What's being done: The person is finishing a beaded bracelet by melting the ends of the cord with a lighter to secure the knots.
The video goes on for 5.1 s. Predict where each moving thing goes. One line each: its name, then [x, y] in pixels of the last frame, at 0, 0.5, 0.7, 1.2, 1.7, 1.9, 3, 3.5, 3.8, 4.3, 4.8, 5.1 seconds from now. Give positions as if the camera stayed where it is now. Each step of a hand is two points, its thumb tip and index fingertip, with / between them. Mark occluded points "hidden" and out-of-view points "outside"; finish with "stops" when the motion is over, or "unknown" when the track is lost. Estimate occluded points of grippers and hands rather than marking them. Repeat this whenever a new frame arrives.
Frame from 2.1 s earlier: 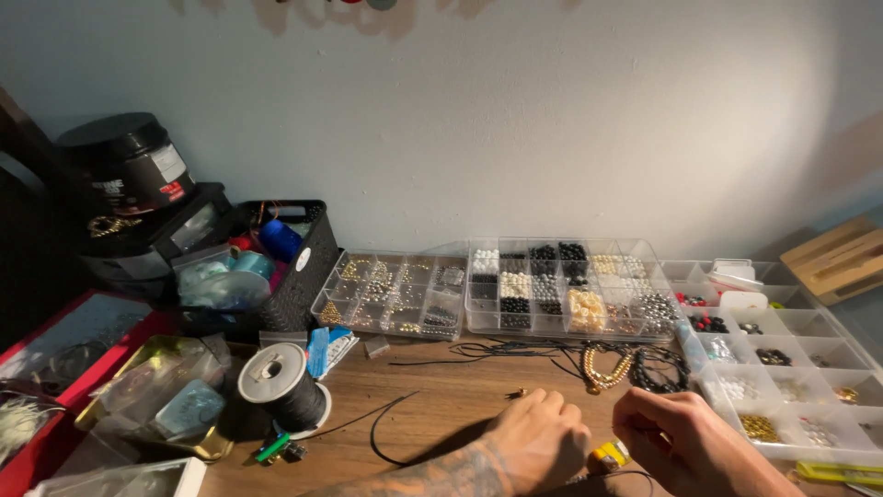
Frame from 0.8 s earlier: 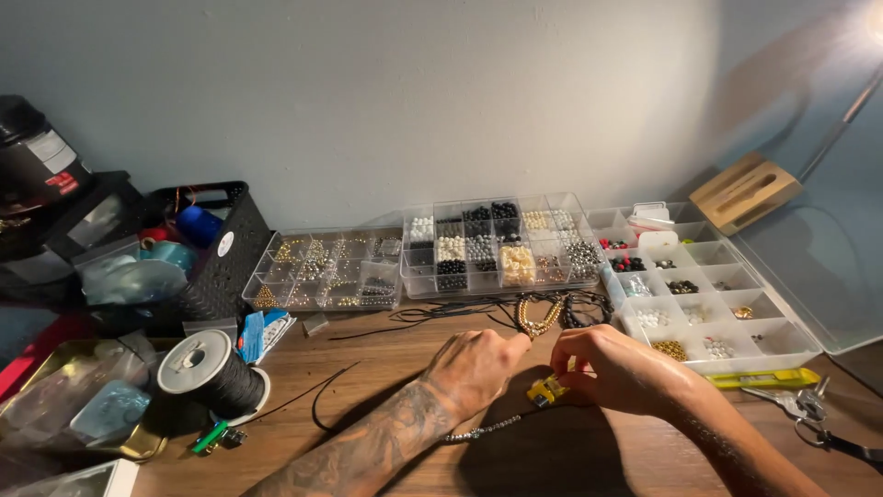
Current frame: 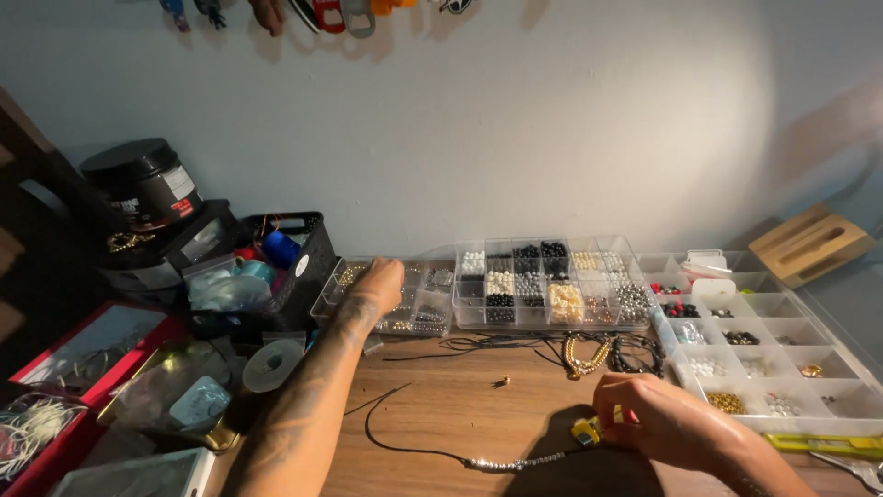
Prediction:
yellow lighter: [589, 429] [589, 429] [589, 429] [589, 429] [592, 392] [597, 407] [590, 415] [590, 423] [574, 426] stops
black cord bracelet with silver beads: [513, 464] [517, 464] [539, 458] stops
left hand: [385, 289]/[401, 290] [474, 323]/[480, 317] [577, 448]/[569, 387] [567, 433]/[566, 428] [540, 417]/[539, 427] [547, 415]/[541, 430] [547, 418]/[542, 427] [547, 418]/[543, 423] [553, 420]/[547, 423] [551, 426]/[548, 426] stops
right hand: [602, 432]/[608, 435] [573, 421]/[581, 426] [575, 434]/[580, 429] [575, 415]/[569, 412] [581, 399]/[575, 402] [572, 414]/[600, 424] [570, 423]/[596, 427] [569, 442]/[566, 421] [564, 407]/[554, 395] [559, 417]/[555, 410] [566, 408]/[565, 414] [576, 402]/[587, 409]

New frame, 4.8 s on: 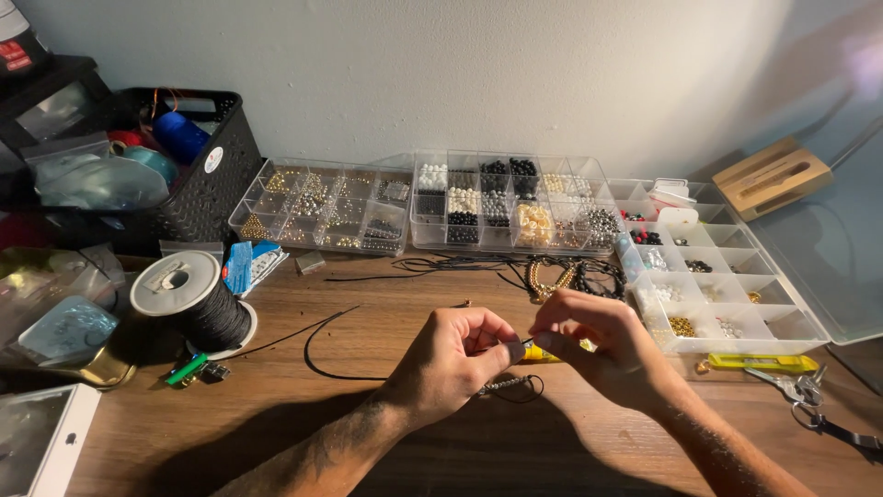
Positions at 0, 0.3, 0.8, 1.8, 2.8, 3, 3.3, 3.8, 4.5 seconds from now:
yellow lighter: [548, 351] [548, 351] [558, 331] [555, 337] [549, 346] stops
right hand: [539, 331]/[535, 337] [548, 325]/[556, 332] [534, 340]/[546, 334] [536, 340]/[553, 354] [529, 342]/[519, 326] [532, 341]/[524, 313] [537, 336]/[534, 334] [540, 339]/[532, 339] [530, 358]/[527, 304]

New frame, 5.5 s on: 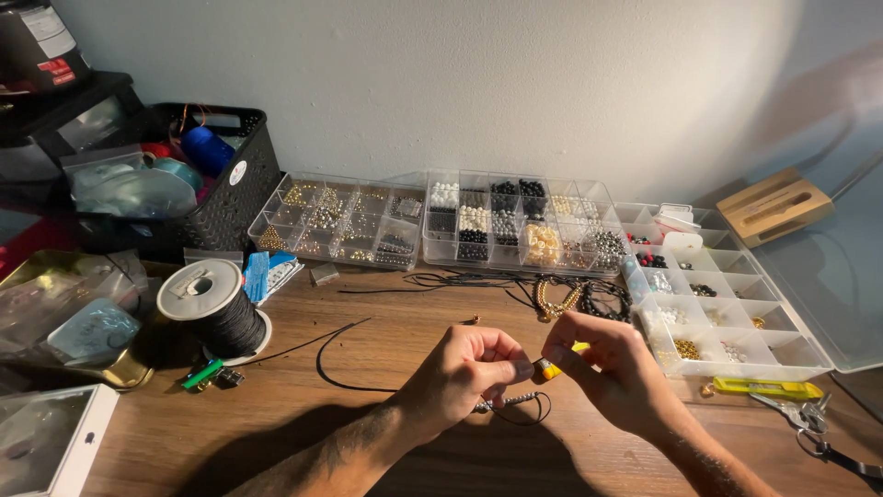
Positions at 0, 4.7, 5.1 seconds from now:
left hand: [532, 368]/[530, 378] [401, 190]/[430, 174] [398, 167]/[417, 144]
right hand: [544, 349]/[549, 366] [532, 383]/[526, 374] [541, 359]/[542, 343]

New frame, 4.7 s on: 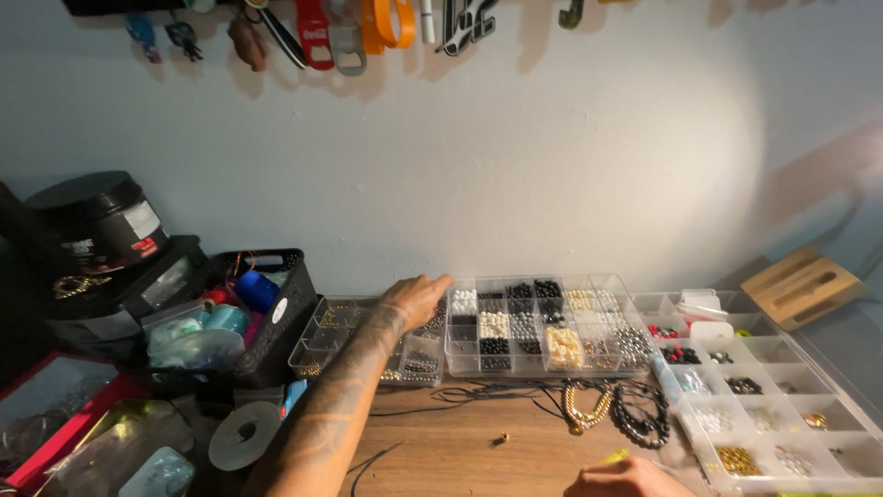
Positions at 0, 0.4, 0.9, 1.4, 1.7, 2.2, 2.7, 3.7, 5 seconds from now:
left hand: [425, 305]/[450, 286] [419, 289]/[435, 265] [522, 494]/[531, 467] [517, 481]/[507, 417] outside/[508, 415] outside/[522, 428] outside/[527, 430] outside/[528, 463] outside/[533, 473]
right hand: outside [571, 491]/[571, 472] [570, 493]/[568, 489] [552, 471]/[556, 477] outside outside outside outside outside

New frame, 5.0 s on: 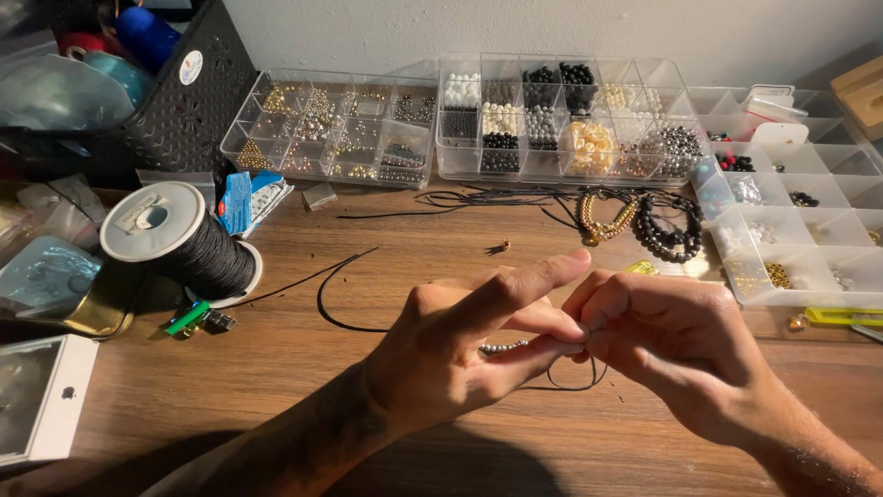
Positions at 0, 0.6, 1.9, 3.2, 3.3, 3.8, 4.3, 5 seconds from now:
black cord bracelet with silver beads: [504, 348] [522, 345] [541, 340] [510, 341] [509, 339] [569, 365] [556, 365] [501, 344]
left hand: [577, 354]/[578, 270] [580, 348]/[588, 269] [534, 305]/[585, 285] [580, 353]/[585, 348] [576, 353]/[583, 344] [573, 352]/[588, 347] [563, 347]/[588, 346] [553, 324]/[566, 318]
right hand: [605, 338]/[586, 351] [601, 332]/[588, 353] [610, 333]/[607, 353] [599, 346]/[613, 367] [597, 345]/[610, 366] [594, 342]/[604, 364] [588, 339]/[595, 358] [584, 323]/[579, 335]

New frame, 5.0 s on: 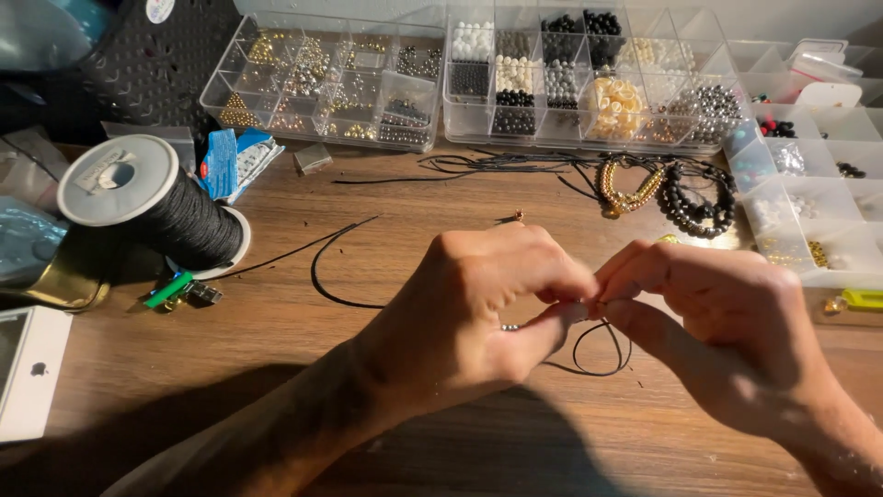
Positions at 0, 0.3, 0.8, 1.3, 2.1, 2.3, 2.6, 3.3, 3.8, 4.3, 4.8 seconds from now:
yellow lighter: [665, 242] [654, 255] [644, 268] [652, 263] [630, 276] [631, 264] [589, 253] stops
black cord bracelet with silver beads: [515, 329] [552, 324] [541, 326] [556, 325] [558, 323] [558, 323] [566, 322] [563, 322] [562, 323] [560, 324] [552, 323]
left hand: [575, 308]/[592, 303] [587, 296]/[582, 284] [565, 265]/[555, 268] [567, 271]/[551, 279] [575, 284]/[564, 283] [572, 283]/[562, 287] [581, 296]/[565, 286] [578, 295]/[567, 285] [577, 295]/[565, 286] [577, 295]/[565, 285] [584, 294]/[566, 286]
right hand: [610, 308]/[603, 321] [611, 301]/[599, 273] [634, 296]/[596, 252] [603, 268]/[686, 293] [590, 282]/[669, 300] [596, 272]/[614, 265] [610, 283]/[591, 241] [607, 277]/[589, 262] [626, 265]/[615, 262] [623, 257]/[622, 268] [614, 262]/[609, 268]

